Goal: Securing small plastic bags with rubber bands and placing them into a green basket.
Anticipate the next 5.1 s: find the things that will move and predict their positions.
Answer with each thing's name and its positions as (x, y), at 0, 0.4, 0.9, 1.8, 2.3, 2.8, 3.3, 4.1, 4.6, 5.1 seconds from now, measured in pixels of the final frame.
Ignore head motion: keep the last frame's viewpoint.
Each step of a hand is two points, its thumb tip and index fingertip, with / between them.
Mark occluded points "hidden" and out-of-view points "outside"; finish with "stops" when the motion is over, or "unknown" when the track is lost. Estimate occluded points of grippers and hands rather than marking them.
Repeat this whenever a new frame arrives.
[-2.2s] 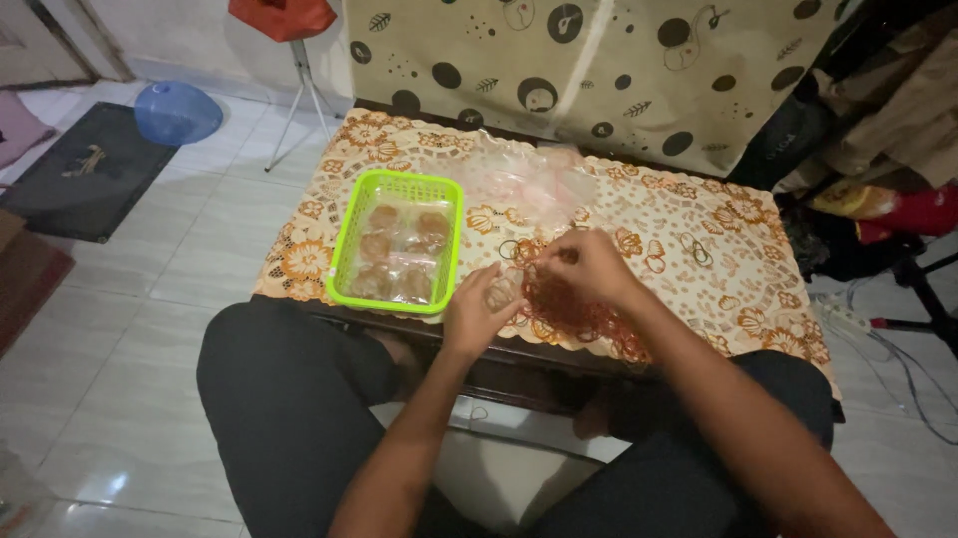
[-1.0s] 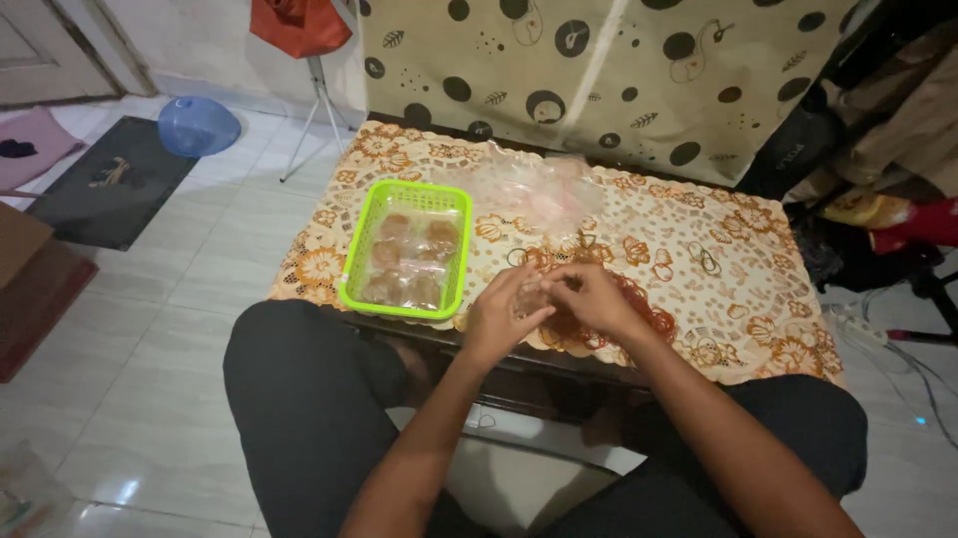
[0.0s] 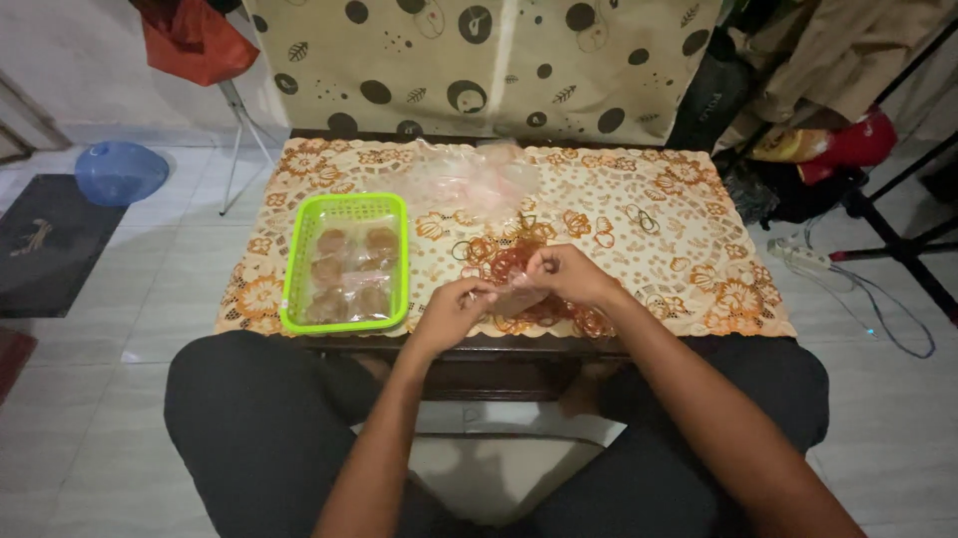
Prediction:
small clear plastic bag of rubber bands: (516, 299) (515, 297) (505, 306) (498, 303) (496, 304) (495, 306) (494, 310) (493, 301) (495, 301) (489, 294)
left hand: (497, 300)/(500, 287) (487, 304)/(494, 297) (510, 301)/(512, 300) (479, 280)/(487, 274) (479, 275)/(487, 272) (476, 272)/(484, 267) (484, 279)/(491, 278) (471, 270)/(480, 263) stops
right hand: (524, 285)/(525, 275) (518, 280)/(525, 276) (503, 312)/(511, 302) (510, 278)/(503, 276) (503, 309)/(493, 290) (501, 301)/(489, 277) (496, 315)/(486, 298) (497, 285)/(489, 276) (502, 285)/(494, 281) (505, 279)/(495, 275)

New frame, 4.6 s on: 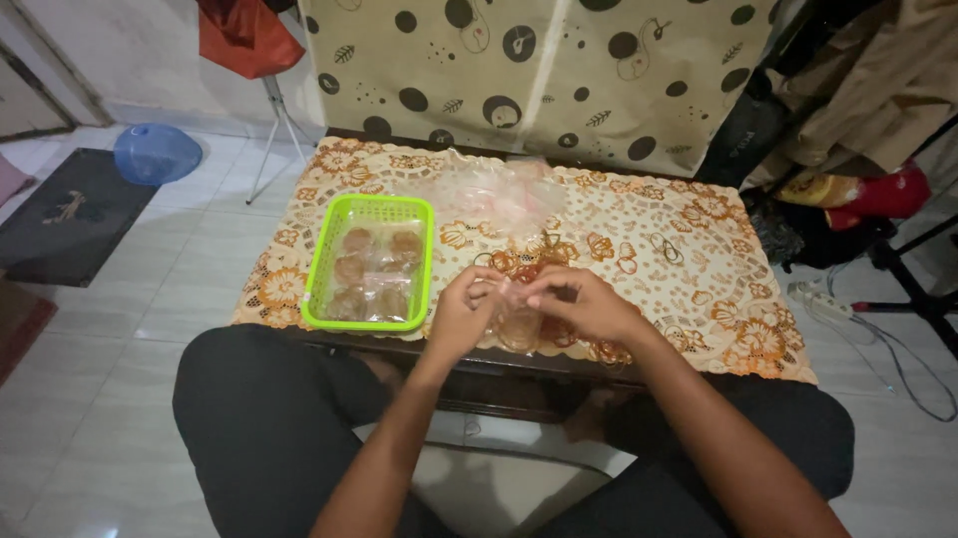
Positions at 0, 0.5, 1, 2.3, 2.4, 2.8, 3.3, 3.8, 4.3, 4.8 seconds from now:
small clear plastic bag of rubber bands: (518, 317) (512, 309) (515, 300) (521, 296) (523, 298) (525, 301) (526, 301) (525, 299) (525, 308) (527, 307)
left hand: (505, 285)/(503, 274) (501, 282)/(501, 274) (501, 276)/(504, 271) (532, 289)/(524, 270) (530, 286)/(522, 276) (523, 290)/(518, 285) (520, 291)/(513, 282) (511, 288)/(506, 281) (516, 302)/(515, 300) (520, 298)/(520, 295)
right hand: (528, 302)/(519, 297) (530, 296)/(520, 290) (525, 285)/(519, 263) (538, 283)/(533, 275) (534, 280)/(531, 272) (531, 286)/(526, 279) (535, 291)/(531, 285) (540, 288)/(535, 282) (533, 303)/(531, 294) (529, 303)/(534, 296)

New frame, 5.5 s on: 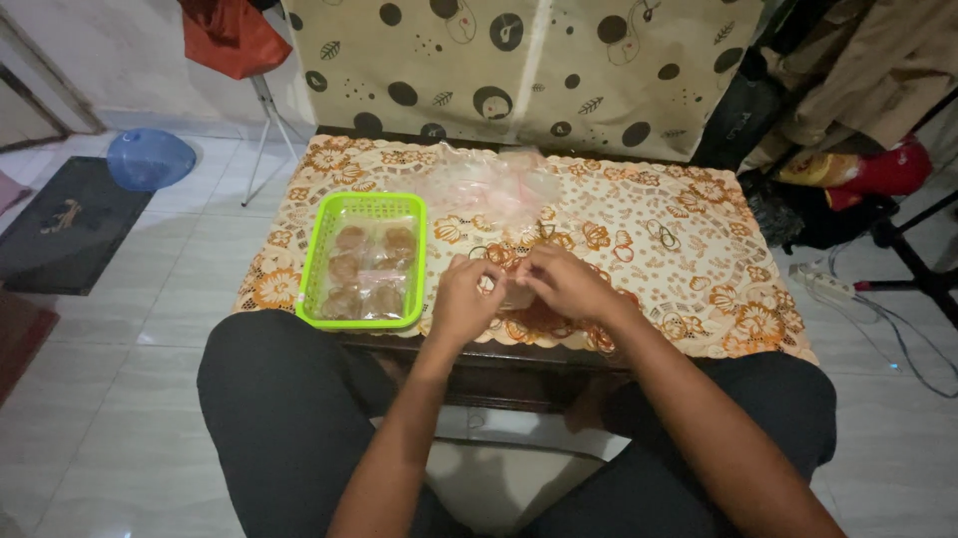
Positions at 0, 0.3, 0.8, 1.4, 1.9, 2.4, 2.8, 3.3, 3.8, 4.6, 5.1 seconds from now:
small clear plastic bag of rubber bands: (516, 291) (507, 287) (497, 291) (433, 261) (380, 256) (376, 253) (390, 260) stops
small clear plastic bag: hidden hidden hidden hidden hidden hidden hidden (456, 206) (457, 206) (500, 225) (528, 254)
left hand: (504, 279)/(500, 280) (492, 279)/(488, 276) (475, 283)/(474, 282) (410, 252)/(415, 223) (362, 246)/(363, 234) (370, 242)/(362, 229) (412, 217)/(407, 213) (435, 221)/(440, 220) (435, 215)/(432, 207) (484, 216)/(487, 221) (509, 258)/(512, 254)
right hand: (523, 285)/(524, 284) (525, 275)/(526, 278) (519, 281)/(522, 277) (461, 255)/(456, 250) (397, 240)/(396, 238) (394, 240)/(392, 240) (451, 230)/(451, 223) (449, 227)/(444, 216) (445, 236)/(446, 225) (523, 219)/(520, 219) (558, 237)/(552, 236)

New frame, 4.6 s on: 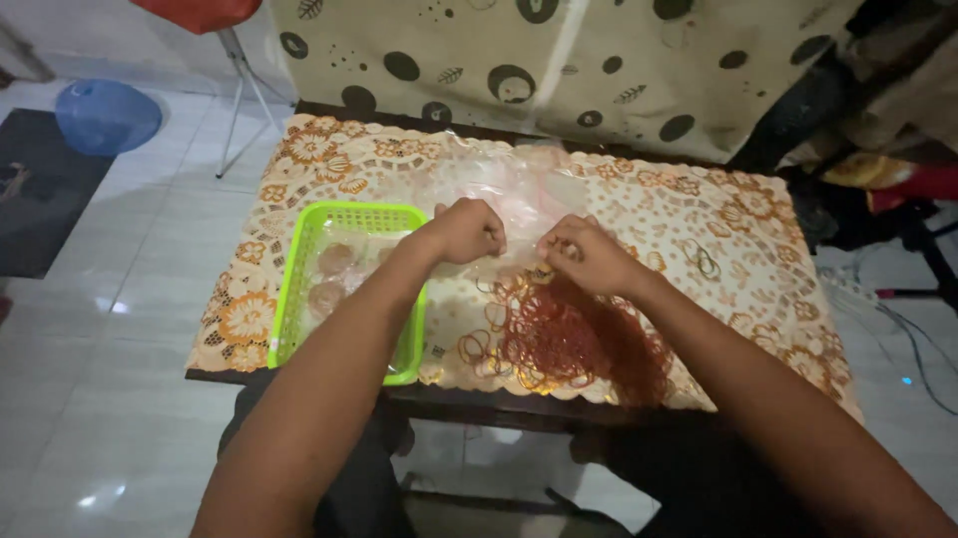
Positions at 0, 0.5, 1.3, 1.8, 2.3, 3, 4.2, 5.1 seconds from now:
small clear plastic bag: (518, 257) (554, 306) (562, 342) (546, 345) (525, 321) (538, 300) (541, 330) (530, 335)
left hand: (500, 247)/(502, 252) (531, 315)/(534, 307) (548, 351)/(550, 336) (532, 313)/(538, 307) (510, 292)/(512, 282) (501, 283)/(504, 269) (549, 384)/(556, 300) (543, 366)/(543, 305)
right hand: (548, 257)/(544, 255) (595, 296)/(588, 295) (601, 333)/(593, 331) (585, 331)/(578, 323) (545, 374)/(542, 351) (548, 342)/(563, 309) (563, 345)/(560, 336) (556, 350)/(558, 334)

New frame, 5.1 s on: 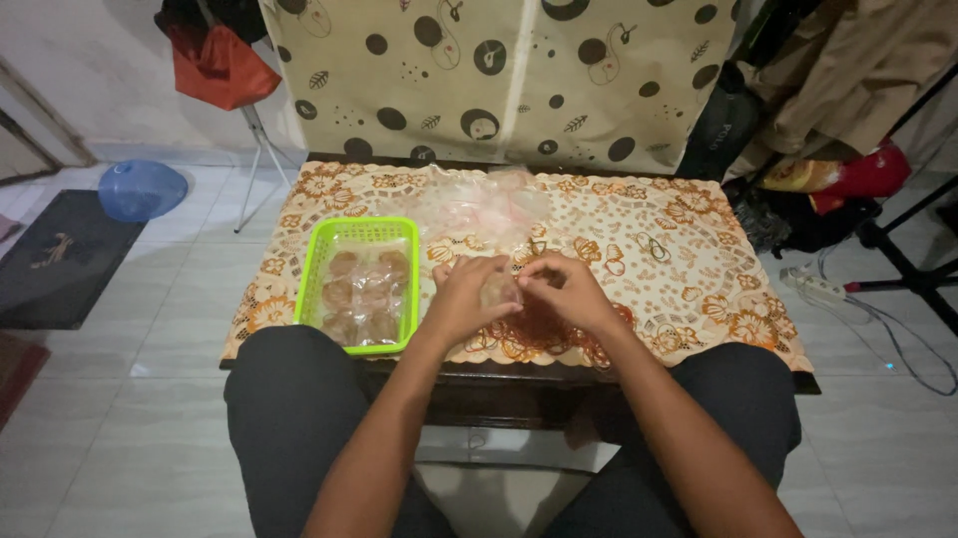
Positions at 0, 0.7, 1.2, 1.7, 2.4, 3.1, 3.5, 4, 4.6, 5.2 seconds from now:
left hand: (513, 312)/(508, 264) (515, 320)/(511, 263) (516, 290)/(514, 289) (506, 296)/(509, 300) (521, 311)/(507, 294) (525, 330)/(523, 277) (521, 321)/(518, 281) (519, 316)/(517, 268) (506, 313)/(517, 272) (494, 309)/(493, 262)
right hand: (519, 292)/(520, 280) (523, 297)/(516, 288) (523, 297)/(519, 289) (520, 294)/(518, 292) (524, 312)/(524, 309) (522, 302)/(518, 294) (525, 294)/(519, 285) (517, 282)/(513, 295) (500, 294)/(490, 285) (534, 285)/(518, 264)

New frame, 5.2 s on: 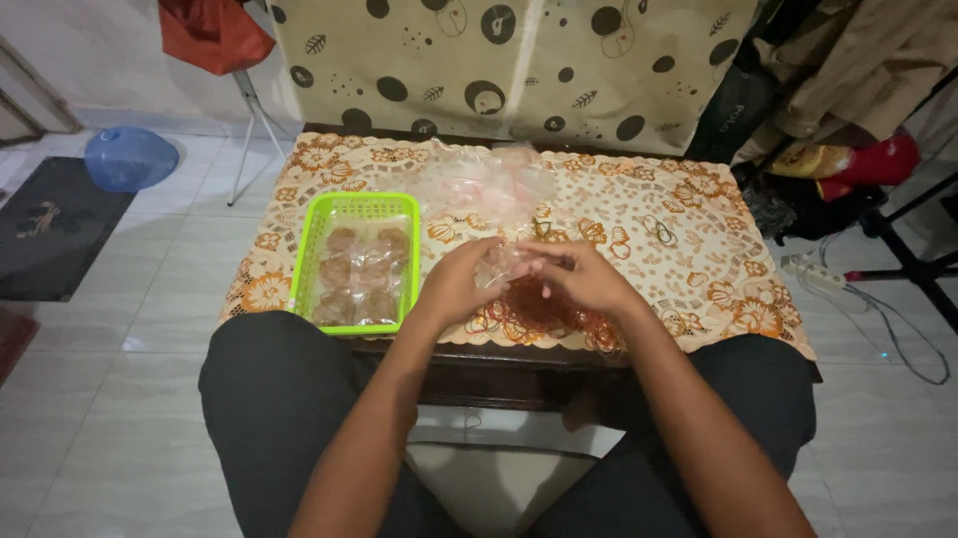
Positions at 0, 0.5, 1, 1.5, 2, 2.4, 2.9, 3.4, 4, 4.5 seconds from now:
small clear plastic bag: (501, 267) (524, 272) (520, 276) (515, 277) (512, 286) (495, 276) (472, 274) (467, 276) (487, 279) (507, 279)
small bunch of red rubber bands: hidden hidden hidden hidden hidden hidden (508, 308) (522, 282) (541, 268) (535, 270)
left hand: (500, 291)/(500, 243) (499, 265)/(503, 254) (492, 262)/(496, 257) (529, 299)/(517, 249) (524, 313)/(524, 271) (509, 282)/(502, 261) (488, 290)/(479, 249) (486, 295)/(474, 250) (501, 299)/(492, 256) (521, 304)/(513, 262)
right hand: (542, 268)/(527, 245) (560, 273)/(548, 268) (558, 283)/(549, 279) (545, 287)/(537, 283) (529, 304)/(520, 299) (532, 282)/(528, 271) (505, 309)/(511, 303) (523, 281)/(522, 283) (544, 268)/(537, 261) (541, 267)/(531, 262)

